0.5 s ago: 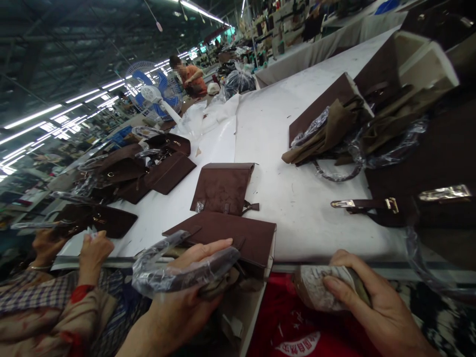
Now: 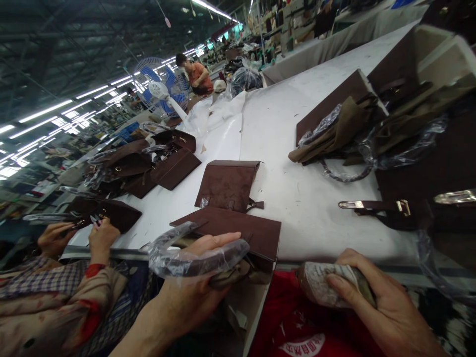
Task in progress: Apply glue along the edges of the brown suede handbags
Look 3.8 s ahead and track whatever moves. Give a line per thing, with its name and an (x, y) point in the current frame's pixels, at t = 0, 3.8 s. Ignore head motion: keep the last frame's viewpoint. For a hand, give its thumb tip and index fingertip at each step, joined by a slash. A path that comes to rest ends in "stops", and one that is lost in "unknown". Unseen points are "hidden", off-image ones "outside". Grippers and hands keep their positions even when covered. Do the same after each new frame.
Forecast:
glue squeeze bottle with red nozzle: (331, 286) (313, 321)
left hand: (232, 261)/(243, 247) (222, 239)/(233, 229)
right hand: (332, 272)/(340, 285) (322, 291)/(319, 291)

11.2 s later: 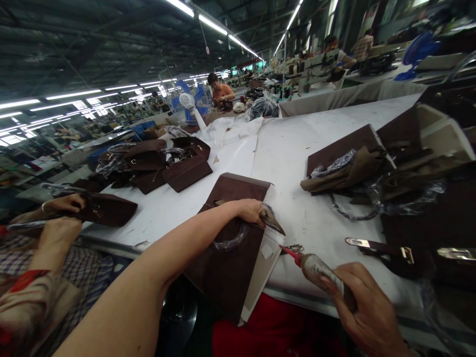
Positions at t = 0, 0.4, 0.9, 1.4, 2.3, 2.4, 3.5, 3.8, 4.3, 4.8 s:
glue squeeze bottle with red nozzle: (323, 276) (322, 277) (327, 274) (317, 297) (322, 292) (316, 302) (320, 304) (322, 301) (320, 306) (304, 333)
right hand: (327, 280)/(328, 279) (327, 279)/(329, 278) (328, 272)/(333, 275) (323, 289)/(325, 293) (328, 290)/(329, 294) (325, 294)/(324, 297) (322, 307)/(320, 305) (326, 304)/(325, 303) (323, 315)/(320, 313) (313, 324)/(310, 323)

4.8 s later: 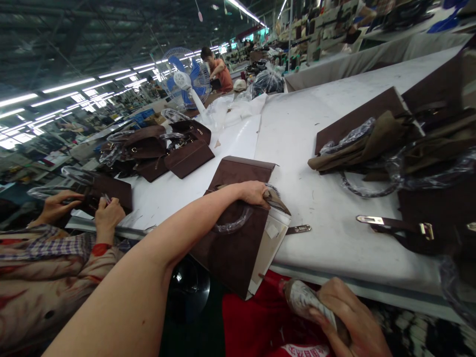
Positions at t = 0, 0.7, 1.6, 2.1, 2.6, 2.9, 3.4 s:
brown suede handbag with plastic-wrapped handles: (237, 236) (237, 235) (237, 235) (229, 206) (257, 204) (252, 208) (247, 208)
glue squeeze bottle with red nozzle: (311, 305) (309, 309) (306, 315) (322, 286) (336, 260) (344, 245) (330, 235)
left hand: (267, 208)/(269, 205) (267, 208)/(270, 205) (267, 207)/(268, 204) (252, 167)/(254, 168) (269, 175)/(272, 174) (263, 179)/(271, 177) (255, 183)/(266, 178)
right hand: (320, 298)/(317, 297) (319, 305)/(313, 303) (319, 312)/(315, 311) unknown

